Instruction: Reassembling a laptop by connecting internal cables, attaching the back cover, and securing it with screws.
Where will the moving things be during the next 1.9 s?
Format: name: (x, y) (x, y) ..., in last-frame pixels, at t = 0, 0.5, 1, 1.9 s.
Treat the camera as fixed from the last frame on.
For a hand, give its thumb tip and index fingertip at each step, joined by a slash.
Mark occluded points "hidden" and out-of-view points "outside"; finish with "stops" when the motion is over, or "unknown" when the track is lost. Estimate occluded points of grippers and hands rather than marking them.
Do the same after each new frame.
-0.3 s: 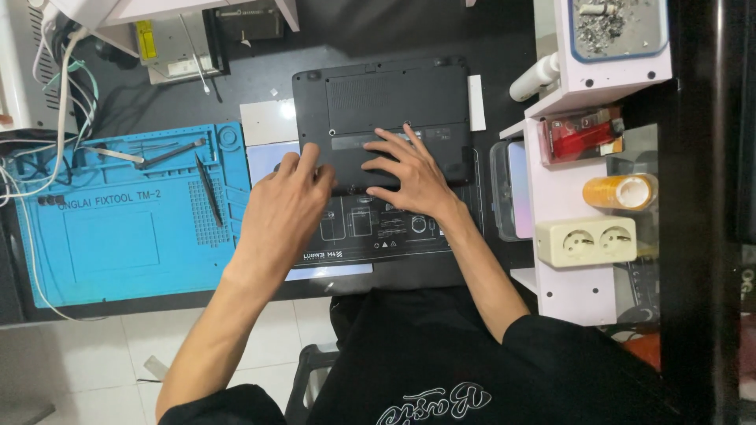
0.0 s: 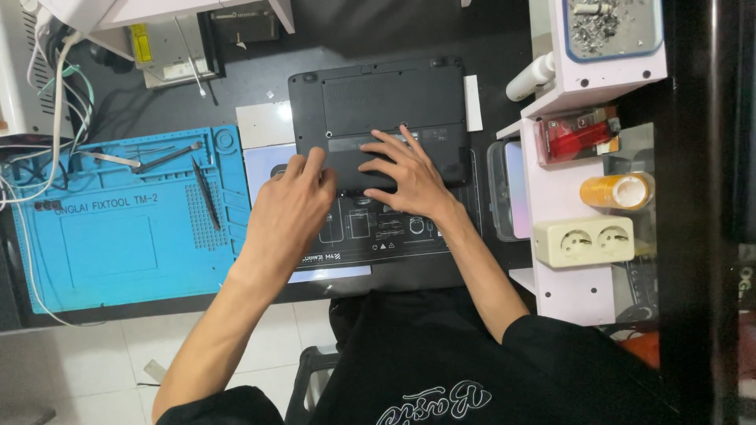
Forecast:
left hand: (314, 192)/(313, 185) (317, 195)/(318, 184) (337, 192)/(336, 184) (336, 183)/(333, 167)

